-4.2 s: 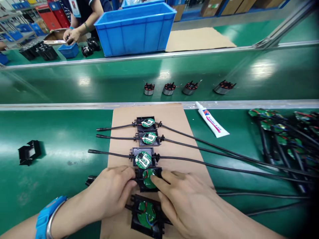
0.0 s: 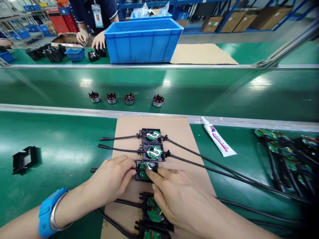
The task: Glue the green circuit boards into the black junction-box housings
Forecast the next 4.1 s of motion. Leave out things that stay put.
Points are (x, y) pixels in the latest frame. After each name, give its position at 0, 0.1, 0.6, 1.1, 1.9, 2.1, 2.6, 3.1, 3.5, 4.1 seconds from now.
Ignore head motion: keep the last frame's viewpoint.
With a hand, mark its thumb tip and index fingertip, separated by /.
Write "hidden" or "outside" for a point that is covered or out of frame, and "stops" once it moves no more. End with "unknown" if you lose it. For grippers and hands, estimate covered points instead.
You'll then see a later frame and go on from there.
black housing with cabled green circuit board: (147, 171) (146, 171) (147, 172) (150, 172) (152, 171) (152, 173) (152, 184) stops
left hand: (132, 168)/(136, 170) (128, 170)/(134, 170) (125, 177)/(138, 166) (142, 184)/(149, 182) (141, 188)/(155, 178) (140, 187)/(156, 178) (144, 178)/(157, 171) (137, 152)/(137, 154) (140, 150)/(140, 149) (134, 159)/(138, 160)
right hand: (157, 186)/(150, 180) (156, 186)/(148, 175) (155, 188)/(146, 175) (170, 190)/(167, 189) (169, 180)/(164, 179) (168, 176)/(167, 179) (171, 169)/(166, 172) (179, 164)/(173, 166) (166, 155)/(161, 154) (162, 167)/(155, 165)

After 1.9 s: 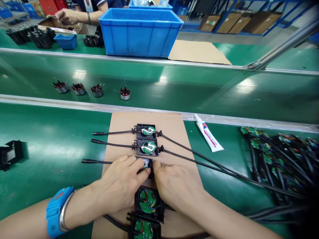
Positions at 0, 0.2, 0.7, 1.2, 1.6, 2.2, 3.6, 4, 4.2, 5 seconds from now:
black housing with cabled green circuit board: (146, 165) (145, 167) (145, 178) stops
black housing with cabled green circuit board: (148, 147) (148, 147) (148, 147) (149, 148) (146, 148) (145, 154) stops
left hand: (135, 182)/(149, 172) (134, 181)/(150, 172) (138, 172)/(150, 166) (132, 147)/(131, 149) (134, 146)/(135, 145) (128, 154)/(133, 155) (140, 163)/(147, 164) (136, 165)/(155, 156) (135, 166)/(154, 158) (141, 164)/(152, 162)
right hand: (162, 174)/(157, 172) (161, 170)/(160, 173) (164, 164)/(159, 167) (172, 158)/(166, 160) (160, 150)/(155, 149) (155, 162)/(148, 160) (163, 158)/(164, 165) (167, 159)/(158, 157) (166, 159)/(157, 154) (163, 154)/(156, 159)

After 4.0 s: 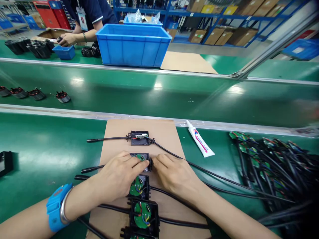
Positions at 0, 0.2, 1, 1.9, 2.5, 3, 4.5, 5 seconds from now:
black housing with cabled green circuit board: (140, 138) (140, 138) (140, 138) (142, 140) (138, 139) (138, 143) (140, 143) (141, 145)
left hand: (130, 173)/(148, 163) (129, 174)/(148, 165) (135, 172)/(146, 169) (129, 137)/(127, 138) (128, 139)/(130, 138) (129, 139)/(127, 144) (135, 149)/(140, 151) (132, 152)/(145, 148)
right hand: (160, 167)/(152, 164) (160, 166)/(151, 161) (157, 161)/(150, 166) (154, 137)/(153, 142) (147, 143)/(143, 145) (147, 150)/(141, 148) (154, 148)/(153, 154) (153, 148)/(149, 150)

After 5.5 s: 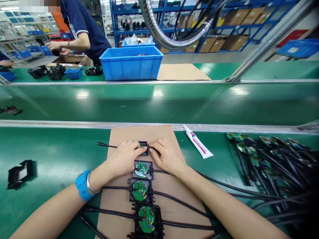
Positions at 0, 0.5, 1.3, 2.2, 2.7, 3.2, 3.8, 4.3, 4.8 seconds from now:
black housing with cabled green circuit board: hidden hidden outside (146, 181) (146, 166) hidden hidden hidden hidden
black housing with cabled green circuit board: (148, 220) (148, 220) (146, 217) (145, 162) (146, 153) hidden hidden hidden hidden
black housing with cabled green circuit board: (141, 191) (141, 191) (141, 191) (143, 156) (144, 149) hidden hidden hidden hidden
black housing with cabled green circuit board: (143, 170) (143, 170) (143, 170) (142, 152) (140, 146) hidden hidden hidden hidden
black housing with cabled green circuit board: (143, 147) (136, 148) (138, 149) (141, 145) (139, 141) (116, 100) hidden hidden hidden
empty black plastic housing: (20, 174) (20, 174) (20, 174) (20, 174) (20, 174) (20, 174) (20, 174) (20, 186) outside
left hand: (134, 156)/(146, 149) (124, 145)/(127, 145) outside/(109, 222) (118, 176)/(126, 147) (116, 160)/(120, 151) (106, 107)/(105, 101) outside outside outside
right hand: (151, 149)/(148, 148) (142, 151)/(138, 148) outside/(172, 207) (195, 173)/(177, 161) unknown

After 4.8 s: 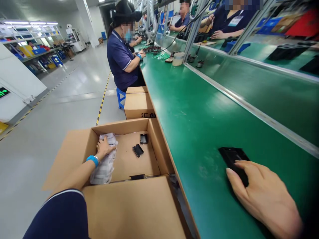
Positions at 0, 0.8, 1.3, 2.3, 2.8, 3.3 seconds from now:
empty black plastic housing: (235, 163) (242, 164) hidden hidden hidden hidden
white plastic bag: (107, 146) (138, 144) outside outside outside hidden
white plastic bag bundle: (106, 153) (137, 144) outside outside (300, 185) (297, 203)
left hand: (114, 144)/(111, 139) (142, 147)/(140, 137) unknown

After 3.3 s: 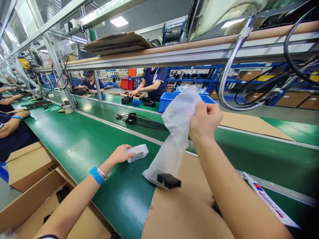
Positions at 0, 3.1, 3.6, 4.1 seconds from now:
empty black plastic housing: (168, 181) (167, 203) stops
empty black plastic housing: hidden (157, 173) (157, 173) (188, 201)

